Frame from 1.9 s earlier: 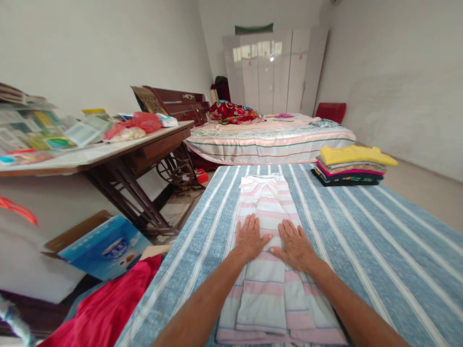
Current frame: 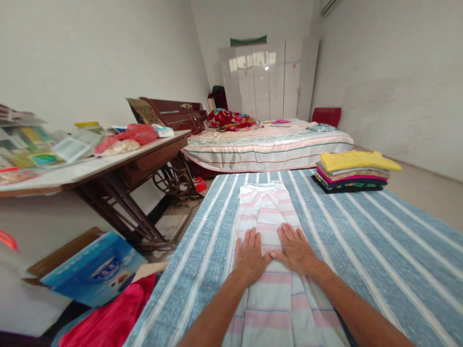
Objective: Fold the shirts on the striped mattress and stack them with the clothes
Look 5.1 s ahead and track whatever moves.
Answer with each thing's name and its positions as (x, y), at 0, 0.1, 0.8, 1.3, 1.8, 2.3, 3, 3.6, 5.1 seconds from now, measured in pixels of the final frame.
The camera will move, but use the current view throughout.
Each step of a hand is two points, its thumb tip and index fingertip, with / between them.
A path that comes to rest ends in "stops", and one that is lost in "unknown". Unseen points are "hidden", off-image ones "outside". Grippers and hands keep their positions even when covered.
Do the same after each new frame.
pink and white striped collared shirt: (269, 247) (269, 247) (269, 247) (269, 247) (269, 247) (269, 247) (276, 248) (276, 247) (278, 295)
left hand: (271, 252)/(259, 235) (269, 249)/(259, 234) (276, 227)/(267, 216) (275, 226)/(268, 215) (261, 309)/(266, 289) outside outside outside unknown
right hand: (272, 252)/(280, 230) (271, 252)/(279, 230) (269, 254)/(278, 229) (270, 252)/(278, 229) (280, 258)/(282, 233) outside outside outside outside

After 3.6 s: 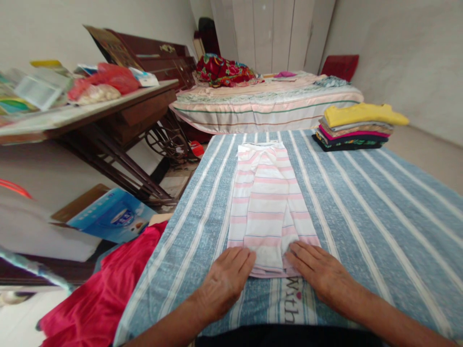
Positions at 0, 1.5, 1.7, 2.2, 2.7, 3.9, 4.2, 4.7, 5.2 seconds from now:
pink and white striped collared shirt: (268, 197) (266, 226) (266, 217) (263, 196) (264, 194) (264, 200) stops
right hand: (310, 269)/(287, 258) (319, 269)/(323, 278) (287, 183)/(288, 188) (277, 164)/(279, 166) (277, 160)/(279, 163) (278, 158)/(281, 161) (287, 161)/(285, 159) (285, 166)/(288, 168) (288, 167)/(290, 170)

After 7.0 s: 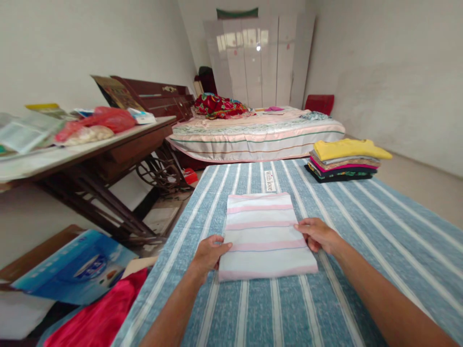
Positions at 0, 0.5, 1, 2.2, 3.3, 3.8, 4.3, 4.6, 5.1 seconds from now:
pink and white striped collared shirt: (264, 231) (264, 233) (263, 233) (263, 233) (263, 233) (263, 234) (259, 233) (253, 225) (262, 209)
left hand: (233, 244)/(227, 242) (232, 258)/(227, 249) (226, 254)/(221, 244) (260, 219)/(254, 207) (285, 234)/(291, 228) (287, 239)/(295, 233) (258, 224)/(265, 225) (249, 217)/(257, 223) (239, 204)/(240, 203)
right hand: (292, 227)/(298, 230) (298, 241)/(302, 242) (302, 239)/(304, 235) (262, 216)/(266, 203) (272, 274)/(264, 260) (275, 268)/(264, 262) (282, 265)/(267, 266) (277, 232)/(266, 242) (264, 194)/(263, 194)

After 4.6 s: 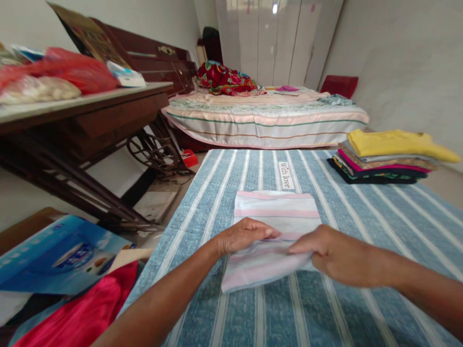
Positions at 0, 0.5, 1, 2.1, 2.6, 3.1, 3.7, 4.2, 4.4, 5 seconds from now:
pink and white striped collared shirt: (275, 239) (279, 211) (277, 209) (279, 208) (282, 315) (285, 324) outside (304, 340) outside outside
left hand: (271, 231)/(278, 235) (253, 206)/(252, 202) (248, 202)/(248, 200) (245, 215)/(241, 213) (247, 346)/(252, 325) unknown
right hand: (318, 261)/(299, 273) (283, 193)/(280, 192) (278, 192)/(278, 192) (277, 189)/(291, 184) outside outside unknown

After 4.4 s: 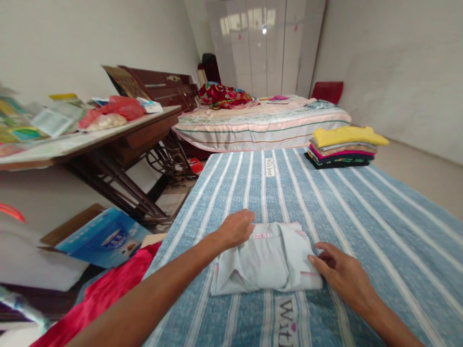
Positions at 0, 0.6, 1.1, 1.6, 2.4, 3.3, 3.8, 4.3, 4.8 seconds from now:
left hand: (252, 229)/(255, 229) (276, 256)/(275, 253) (286, 248)/(286, 226) (283, 240)/(287, 219) (270, 278)/(274, 281) (275, 290)/(277, 264) (265, 277)/(270, 269) (249, 286)/(259, 283) (244, 283)/(250, 281)
right hand: (312, 258)/(314, 249) (312, 270)/(304, 257) (303, 267)/(298, 268) (295, 268)/(286, 265) (281, 268)/(277, 268) (303, 280)/(279, 250) (312, 276)/(282, 246) (304, 286)/(280, 256) (283, 281)/(279, 284)

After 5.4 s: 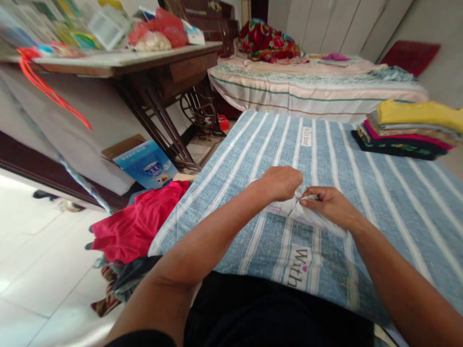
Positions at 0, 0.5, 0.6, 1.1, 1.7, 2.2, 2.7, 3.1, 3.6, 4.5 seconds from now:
pink and white striped collared shirt: (295, 205) (300, 200) (299, 199) (298, 201) (298, 202) (287, 206) (286, 207) (287, 210) (285, 209) (287, 206)
left hand: (288, 189)/(292, 192) (291, 178)/(296, 180) (291, 178)/(296, 181) (296, 186)/(302, 189) (295, 191)/(299, 189) (265, 228)/(272, 221) (244, 208)/(244, 206) (246, 202)/(247, 198) (247, 196)/(247, 190) (249, 186)/(247, 189)
right hand: (301, 203)/(303, 206) (304, 191)/(307, 192) (303, 190)/(307, 191) (301, 192)/(298, 192) (295, 195)/(293, 197) (293, 235)/(288, 216) (284, 227)/(283, 218) (259, 203)/(269, 212) (268, 196)/(269, 202) (329, 214)/(308, 208)

